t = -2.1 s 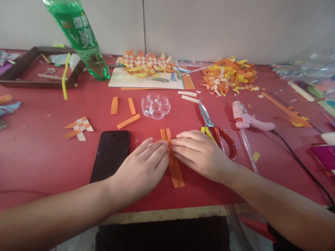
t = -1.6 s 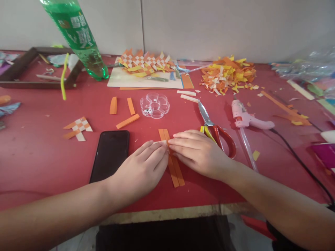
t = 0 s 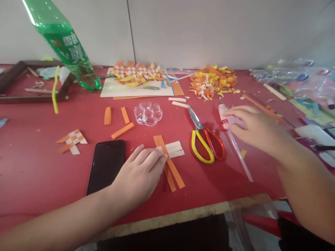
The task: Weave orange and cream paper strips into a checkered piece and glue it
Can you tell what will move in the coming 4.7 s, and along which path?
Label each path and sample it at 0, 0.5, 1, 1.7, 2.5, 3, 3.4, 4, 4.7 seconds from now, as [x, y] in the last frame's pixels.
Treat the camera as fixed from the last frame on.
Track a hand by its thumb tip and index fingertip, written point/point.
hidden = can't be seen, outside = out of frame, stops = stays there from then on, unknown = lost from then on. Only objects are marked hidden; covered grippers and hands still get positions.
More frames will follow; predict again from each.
pink hot glue gun: [229, 119] [239, 116] [222, 123] [191, 136] [217, 117] [228, 122] [225, 124] stops
right hand: [231, 124]/[223, 118] [238, 121]/[236, 115] unknown

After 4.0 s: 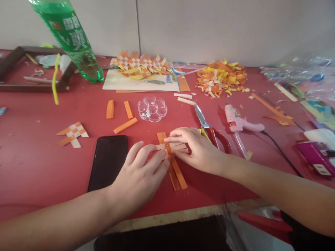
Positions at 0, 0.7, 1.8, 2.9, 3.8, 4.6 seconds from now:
left hand: [159, 166]/[167, 160] [161, 166]/[166, 157] [168, 174]/[168, 153] [166, 173]/[168, 156] stops
right hand: [174, 149]/[170, 138] [174, 151]/[170, 137] [168, 141]/[167, 148] [169, 143]/[170, 143] [168, 142]/[165, 145] [174, 147]/[166, 129]

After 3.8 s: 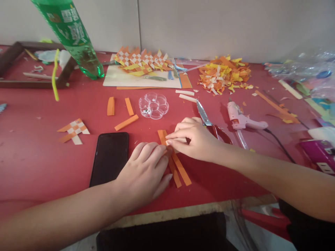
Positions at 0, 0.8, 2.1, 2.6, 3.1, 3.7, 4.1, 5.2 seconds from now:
pink hot glue gun: [239, 120] [239, 120] [239, 120] [239, 120] [239, 120] [239, 119] [266, 103] [222, 136]
left hand: [169, 172]/[167, 154] [169, 171]/[167, 154] [170, 168]/[168, 147] [169, 168]/[167, 147] [168, 168]/[167, 148] [173, 169]/[169, 145] [168, 165]/[168, 143] [159, 163]/[169, 153]
right hand: [170, 140]/[166, 142] [175, 144]/[168, 126] [174, 146]/[166, 124] [181, 147]/[169, 144] [179, 144]/[172, 149] [250, 127]/[245, 117] [251, 118]/[244, 116] unknown

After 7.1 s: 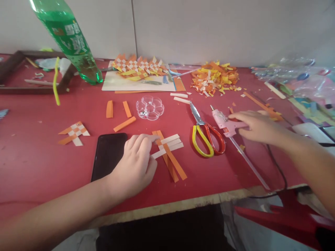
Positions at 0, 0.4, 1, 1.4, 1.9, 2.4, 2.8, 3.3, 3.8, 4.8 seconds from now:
left hand: [149, 157]/[158, 143] [149, 160]/[159, 148] [149, 154]/[163, 151] [153, 162]/[167, 157] [156, 162]/[166, 158] [153, 163]/[167, 150] [157, 163]/[172, 150] [162, 166]/[173, 151] [163, 166]/[172, 153] [164, 171]/[171, 155]
right hand: [240, 125]/[227, 119] [207, 132]/[202, 132] [172, 152]/[166, 152] [172, 155]/[166, 152] [173, 145]/[174, 150] [173, 147]/[173, 150] [178, 142]/[186, 150] stops

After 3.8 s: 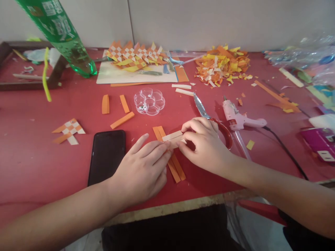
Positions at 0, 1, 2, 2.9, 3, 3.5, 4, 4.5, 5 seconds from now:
orange and cream paper strip weave: [170, 144] [170, 144] [169, 144] [166, 147] [163, 145] [156, 137] [160, 138] [158, 136] [156, 132]
left hand: [165, 166]/[174, 151] [166, 170]/[173, 153] [162, 167]/[171, 147] [163, 149]/[157, 145] [162, 146]/[154, 135] [157, 135]/[153, 130] [161, 138]/[158, 150] [158, 133]/[163, 136] [152, 128]/[162, 133]
right hand: [182, 140]/[189, 148] [181, 141]/[188, 147] [184, 138]/[187, 140] [170, 137]/[176, 138] [168, 136]/[175, 139] [168, 131]/[173, 120] [174, 133]/[178, 120] [168, 139]/[167, 144] [165, 143]/[156, 149]

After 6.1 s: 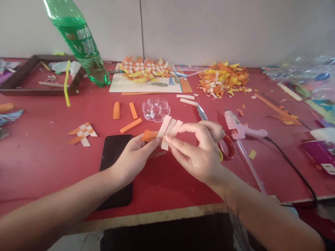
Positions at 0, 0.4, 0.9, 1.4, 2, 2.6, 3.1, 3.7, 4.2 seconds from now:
orange and cream paper strip weave: [165, 137] [165, 138] [168, 147] [164, 147] [164, 146] [169, 155] [165, 142] [172, 153] [173, 151]
folded orange paper strip: [133, 111] [133, 111] [133, 111] [133, 111] [133, 111] [133, 111] [134, 113] [130, 101] [180, 135]
left hand: [163, 137]/[169, 136] [162, 137]/[169, 139] [168, 144]/[164, 144] [168, 145]/[166, 136] [168, 146]/[163, 141] [168, 152]/[165, 138] [163, 156]/[162, 128] [166, 158]/[169, 144] [167, 168]/[174, 152]
right hand: [174, 142]/[167, 138] [173, 142]/[165, 139] [188, 138]/[186, 112] [175, 143]/[178, 123] [176, 141]/[178, 123] [167, 121]/[160, 125] [136, 105]/[130, 111] [141, 97]/[131, 97] [180, 136]/[183, 130]

